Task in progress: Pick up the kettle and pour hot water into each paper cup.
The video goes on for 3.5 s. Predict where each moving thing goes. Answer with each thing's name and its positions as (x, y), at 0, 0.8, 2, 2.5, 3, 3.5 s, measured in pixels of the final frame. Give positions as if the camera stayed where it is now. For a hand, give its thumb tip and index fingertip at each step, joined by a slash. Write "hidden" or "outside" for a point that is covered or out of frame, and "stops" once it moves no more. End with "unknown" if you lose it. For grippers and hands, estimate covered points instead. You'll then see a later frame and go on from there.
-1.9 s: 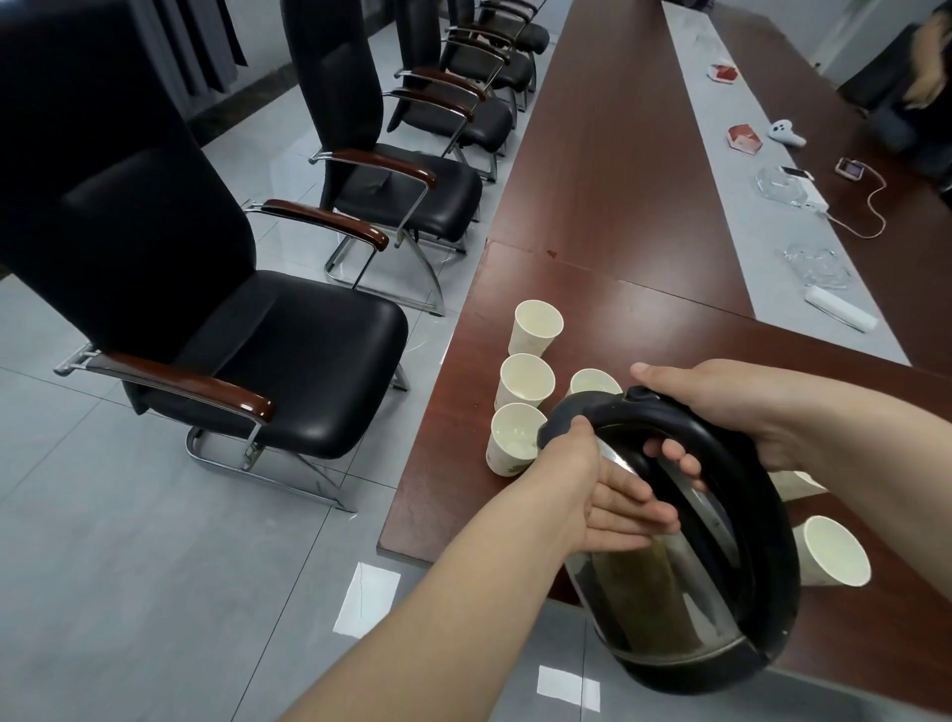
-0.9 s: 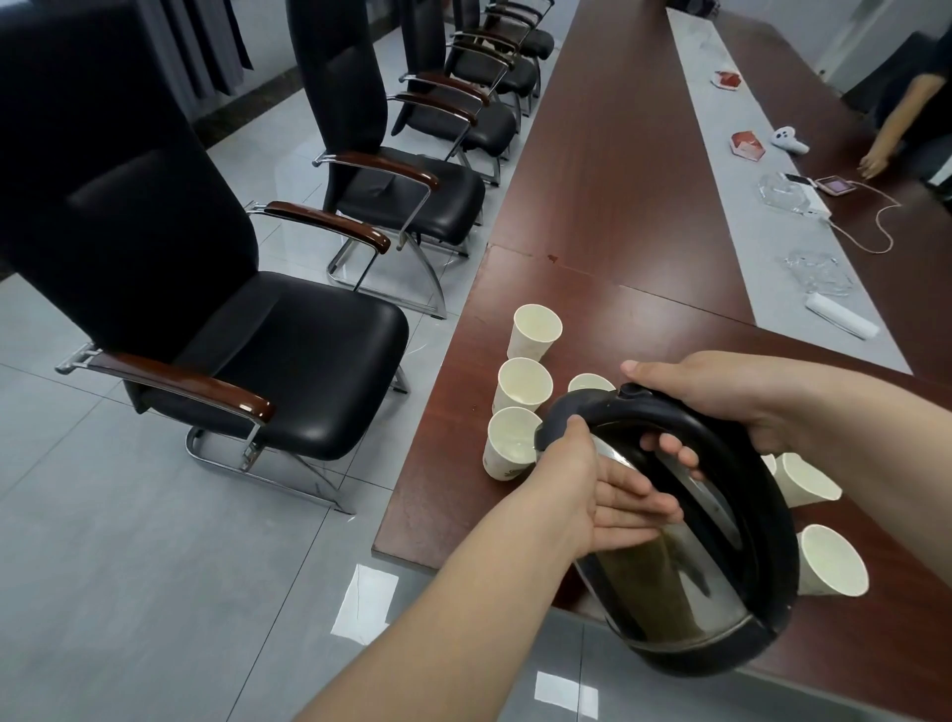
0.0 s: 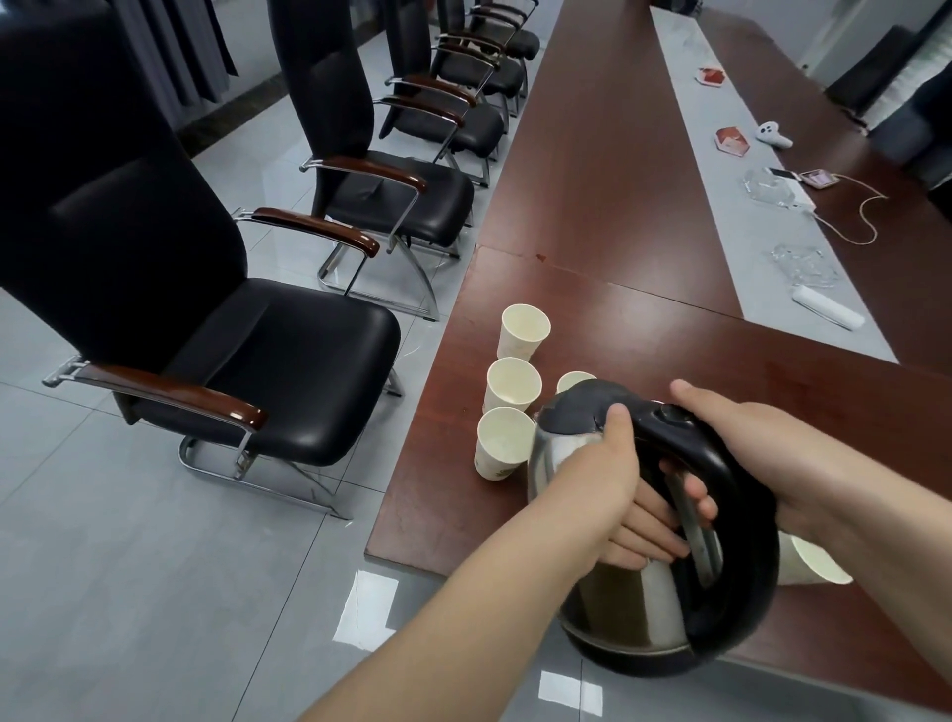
steel electric kettle with black handle: (649, 529) (686, 490) (671, 393) (662, 400) (664, 394) (668, 390)
left hand: (616, 406)/(680, 529) (675, 325)/(739, 417) unknown
right hand: (654, 389)/(663, 475) (695, 306)/(706, 412) (623, 247)/(673, 297) (607, 255)/(645, 312) (604, 250)/(647, 306) (600, 250)/(651, 299)

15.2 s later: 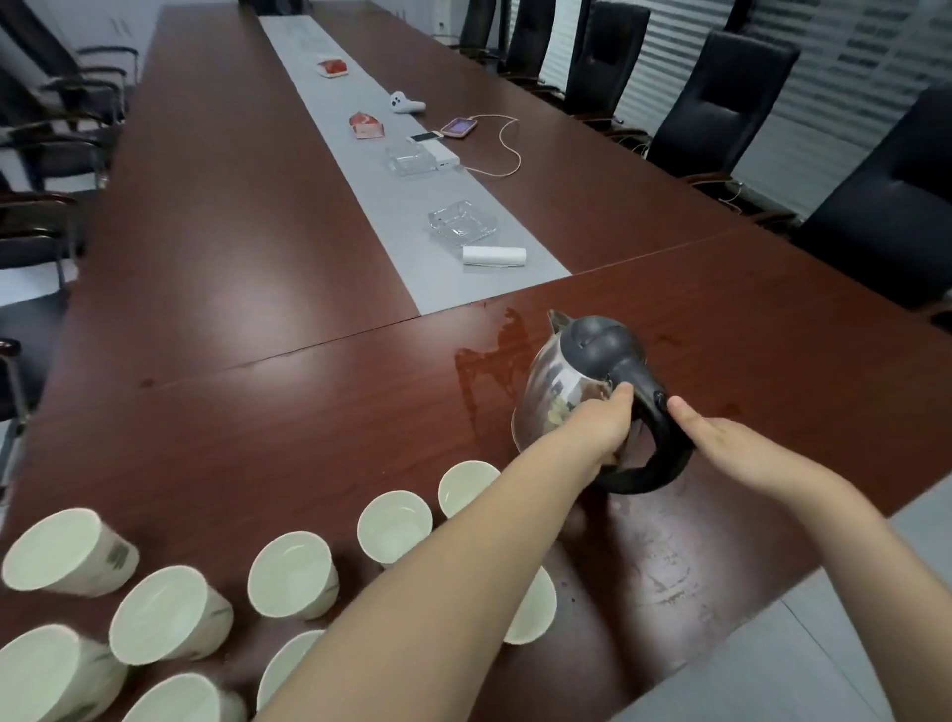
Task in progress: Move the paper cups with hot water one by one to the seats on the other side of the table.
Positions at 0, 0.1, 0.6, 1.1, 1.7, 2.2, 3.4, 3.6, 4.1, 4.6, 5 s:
white paper cup with green logo: hidden hidden (415, 650) (415, 650) (413, 636) (410, 640) outside outside hidden hidden hidden
white paper cup with green logo: (530, 606) (530, 606) (530, 606) (530, 606) (515, 595) (513, 598) outside outside hidden hidden hidden
left hand: (624, 378)/(623, 425) (603, 369)/(609, 416) (383, 470)/(430, 505) outside/(394, 719) (467, 641)/(377, 595) (466, 637)/(390, 596) outside outside unknown
right hand: (665, 389)/(656, 428) (666, 390)/(672, 428) (566, 615)/(602, 512) (498, 662)/(554, 554) (477, 642)/(519, 554) (480, 634)/(510, 563) outside/(554, 674) outside unknown

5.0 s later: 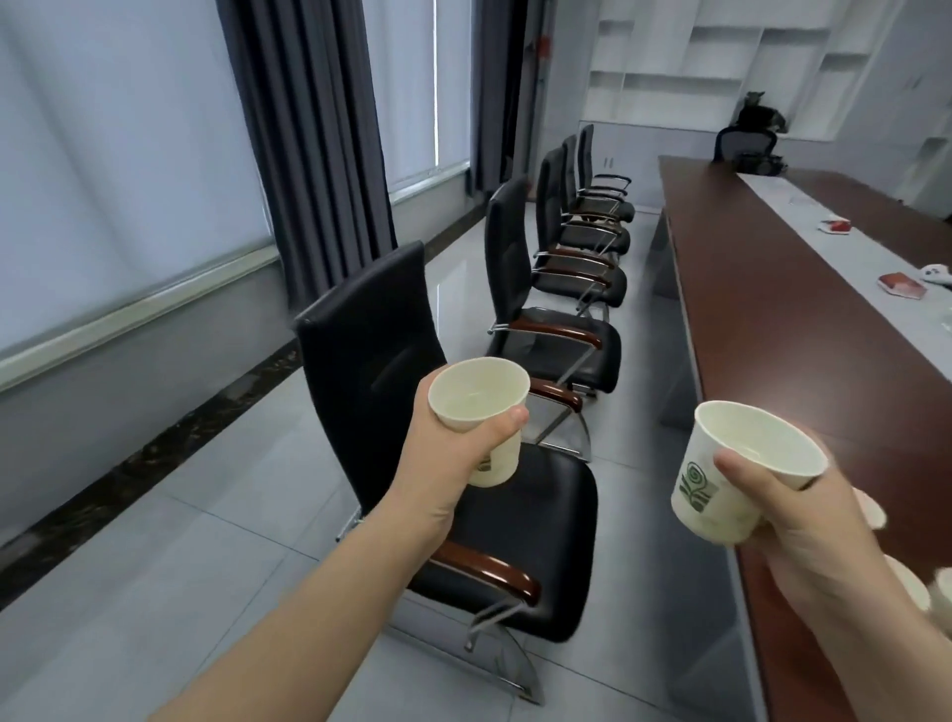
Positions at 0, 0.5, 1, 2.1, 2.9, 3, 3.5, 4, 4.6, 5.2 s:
white paper cup with green logo: (480, 415) (227, 253) (141, 203) (389, 155) (499, 142) (513, 146) (600, 166) (714, 206) (796, 281) (787, 308)
white paper cup with green logo: (741, 470) (417, 283) (229, 215) (414, 158) (496, 167) (508, 173) (601, 219) (724, 293) (806, 409) (802, 431)
left hand: (533, 425)/(475, 366) (228, 241)/(237, 215) (127, 191)/(169, 181) (396, 160)/(416, 157) (511, 167)/(542, 169) (524, 172)/(556, 175) (614, 195)/(646, 199) (717, 243)/(756, 248) (783, 317)/(821, 318) (771, 337)/(808, 340)
right hand: (734, 483)/(729, 411) (393, 279)/(436, 256) (183, 201)/(289, 200) (410, 150)/(451, 152) (485, 162)/(524, 176) (498, 166)/(537, 184) (601, 216)/(627, 230) (727, 293)/(751, 304) (799, 404)/(838, 431) (789, 425)/(832, 454)

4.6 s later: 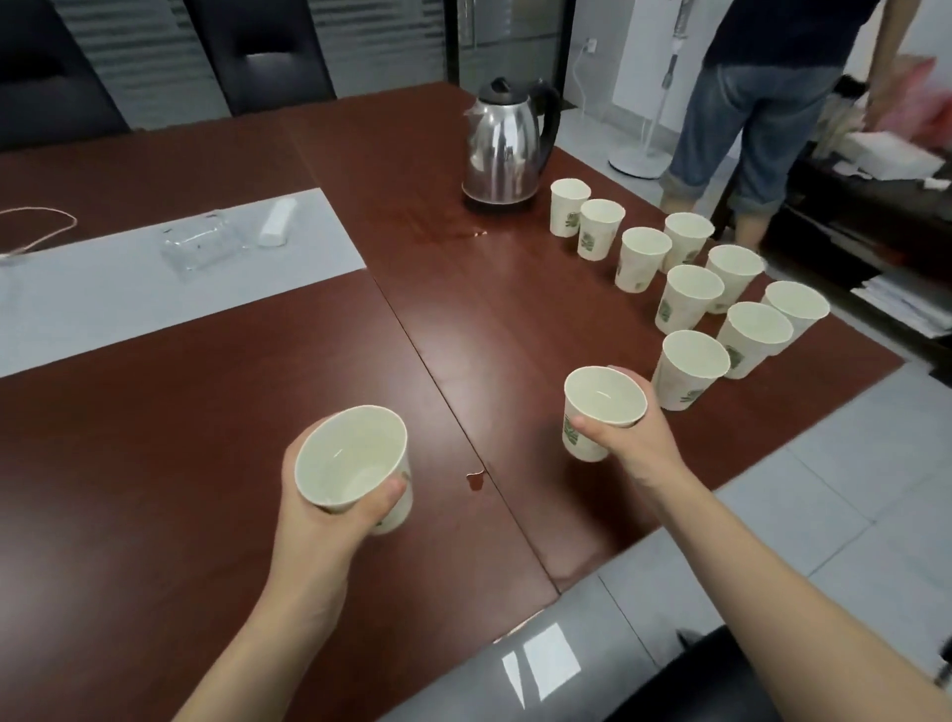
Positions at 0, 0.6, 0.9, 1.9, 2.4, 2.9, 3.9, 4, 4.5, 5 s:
white paper cup with green logo: (359, 469) (396, 490) (399, 536) outside outside outside hidden hidden hidden hidden
left hand: (401, 499)/(345, 422) (415, 523)/(366, 452) (443, 563)/(377, 475) outside outside outside outside outside unknown
right hand: (568, 429)/(599, 375) (567, 445)/(599, 386) (600, 475)/(656, 411) outside outside outside outside/(352, 682) outside unknown

